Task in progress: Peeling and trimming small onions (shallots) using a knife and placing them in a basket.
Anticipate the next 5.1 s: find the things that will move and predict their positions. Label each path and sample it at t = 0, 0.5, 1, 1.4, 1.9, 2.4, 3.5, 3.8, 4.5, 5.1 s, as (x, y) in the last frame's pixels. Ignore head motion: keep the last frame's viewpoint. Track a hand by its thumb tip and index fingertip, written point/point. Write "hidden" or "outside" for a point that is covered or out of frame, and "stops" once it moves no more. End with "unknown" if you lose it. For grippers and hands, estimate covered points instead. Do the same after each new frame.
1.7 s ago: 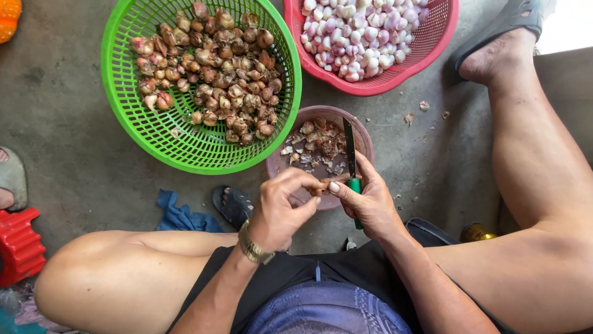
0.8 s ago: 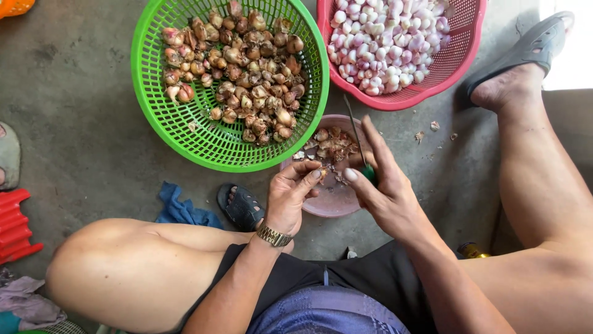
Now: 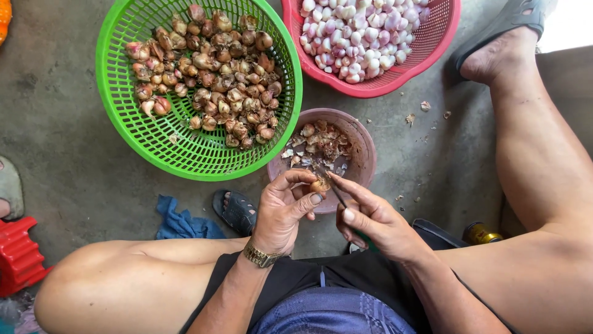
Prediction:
small shallot: (319, 186) (318, 189) (320, 190) (324, 192) (304, 178) (318, 187) stops
left hand: (319, 195)/(312, 181) (322, 197)/(313, 186) (325, 199)/(317, 190) (323, 199)/(319, 186) (298, 179)/(301, 169) (323, 193)/(312, 182) (317, 192)/(314, 183) (318, 192)/(310, 185) (324, 196)/(317, 180) (316, 192)/(313, 186)
right hand: (345, 212)/(330, 173) (338, 224)/(324, 181) (336, 218)/(323, 184) (339, 209)/(327, 189) (346, 205)/(336, 166) (336, 220)/(325, 186) (343, 214)/(325, 182) (338, 217)/(322, 184) (343, 211)/(327, 180) (342, 202)/(330, 176)

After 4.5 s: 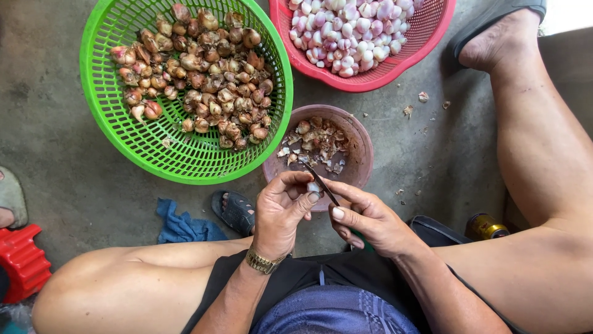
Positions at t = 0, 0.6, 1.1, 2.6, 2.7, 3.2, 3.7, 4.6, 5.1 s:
green-handled knife: (335, 202) (337, 193) (341, 187) (359, 187) (362, 207) (356, 213) (350, 218) (336, 213) (339, 207)
left hand: (317, 195)/(310, 179) (309, 191)/(307, 185) (307, 189)/(303, 180) (285, 182)/(282, 184) (264, 154)/(261, 152) (243, 112)/(238, 103) (258, 133)/(255, 123) (301, 208)/(302, 186) (313, 206)/(307, 189)
right hand: (336, 211)/(319, 179) (336, 200)/(323, 175) (340, 194)/(332, 167) (339, 194)/(337, 173) (346, 227)/(343, 175) outside (349, 232)/(346, 179) (344, 219)/(323, 192) (348, 207)/(322, 187)

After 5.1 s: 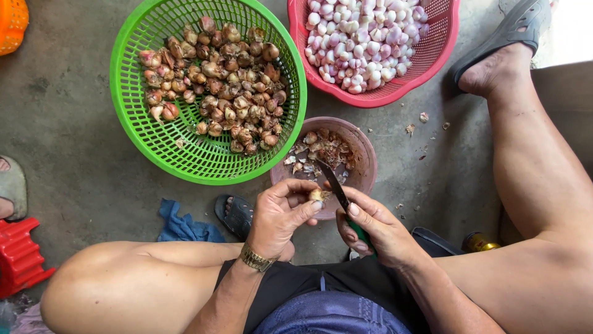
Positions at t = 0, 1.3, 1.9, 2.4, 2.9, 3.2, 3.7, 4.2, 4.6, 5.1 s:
green-handled knife: (346, 205) (342, 206) (342, 204) (356, 191) (339, 208) (340, 207) (341, 205) (351, 193) (345, 208) (350, 204)
left hand: (321, 204)/(314, 188) (330, 208)/(318, 192) (326, 197)/(318, 185) (319, 195)/(317, 176) (322, 193)/(313, 181) (325, 197)/(312, 187) (329, 203)/(321, 191) (318, 192)/(318, 178) (323, 197)/(317, 184) (322, 195)/(319, 183)
right hand: (354, 205)/(329, 186) (344, 211)/(331, 187) (343, 206)/(333, 189) (356, 191)/(347, 170) (341, 218)/(326, 183) (342, 217)/(326, 184) (343, 208)/(330, 190) (352, 197)/(341, 177) (348, 212)/(330, 178) (353, 207)/(333, 178)

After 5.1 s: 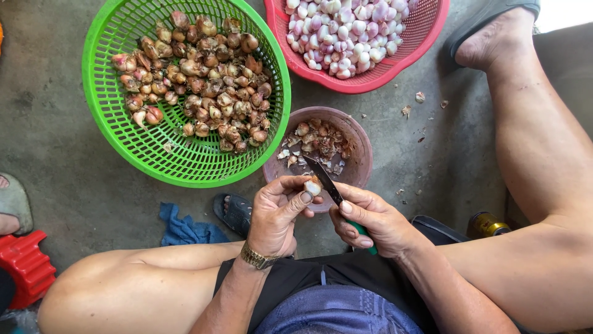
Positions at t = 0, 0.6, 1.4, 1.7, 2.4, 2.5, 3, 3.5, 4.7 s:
green-handled knife: (339, 201) (338, 201) (332, 201) (341, 196) (341, 194) (345, 187) (331, 206) (334, 204) (334, 201)
right hand: (343, 205)/(320, 176) (343, 207)/(322, 176) (334, 207)/(318, 181) (343, 200)/(326, 167) (344, 198)/(327, 169) (347, 190)/(331, 159) (335, 213)/(315, 182) (335, 212)/(316, 184) (335, 212)/(319, 171)

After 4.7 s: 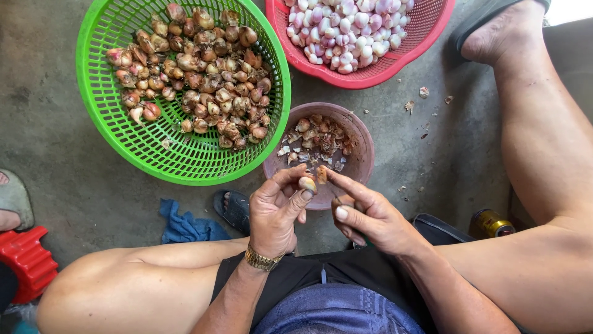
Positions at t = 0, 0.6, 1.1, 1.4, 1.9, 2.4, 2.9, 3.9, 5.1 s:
green-handled knife: (337, 200) (337, 202) (336, 209) (337, 201) (338, 201) (337, 205) (348, 187) (340, 206) (362, 177)
left hand: (310, 192)/(303, 173) (317, 195)/(311, 185) (315, 193)/(307, 173) (322, 199)/(317, 182) (315, 190)/(311, 172) (320, 195)/(313, 180) (310, 191)/(306, 171) (315, 193)/(303, 180) (251, 67)/(241, 50)
right hand: (338, 212)/(322, 170) (339, 209)/(320, 178) (337, 221)/(320, 177) (337, 212)/(317, 181) (341, 211)/(322, 174) (337, 216)/(316, 183) (348, 194)/(335, 163) (338, 213)/(320, 172) (349, 176)/(337, 173)

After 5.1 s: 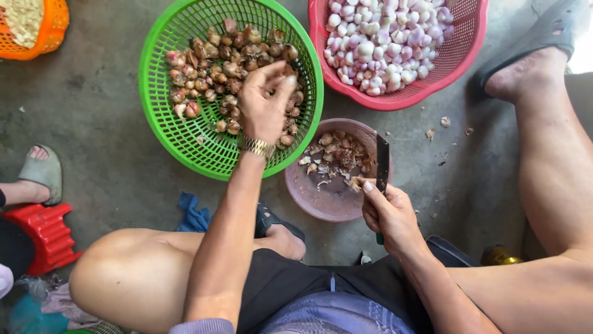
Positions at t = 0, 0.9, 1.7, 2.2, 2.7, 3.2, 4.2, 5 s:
green-handled knife: (381, 187) (354, 191) (350, 198) (350, 194) (343, 203) (344, 200) (347, 199) (349, 200)
reddish shallot: hidden (281, 111) (325, 194) (319, 177) (326, 183) (328, 187) (330, 186) (329, 182)
left hand: (291, 77)/(284, 62) (285, 120)/(278, 102) (325, 204)/(318, 172) (319, 185)/(317, 168) (328, 188)/(320, 176) (337, 195)/(325, 185) (331, 182)/(331, 176) (328, 186)/(322, 170)
right hand: (368, 186)/(356, 182) (350, 200)/(348, 169) (356, 200)/(339, 177) (354, 199)/(339, 170) (344, 214)/(332, 178) (348, 207)/(333, 181) (348, 202)/(339, 185) (350, 203)/(337, 167)

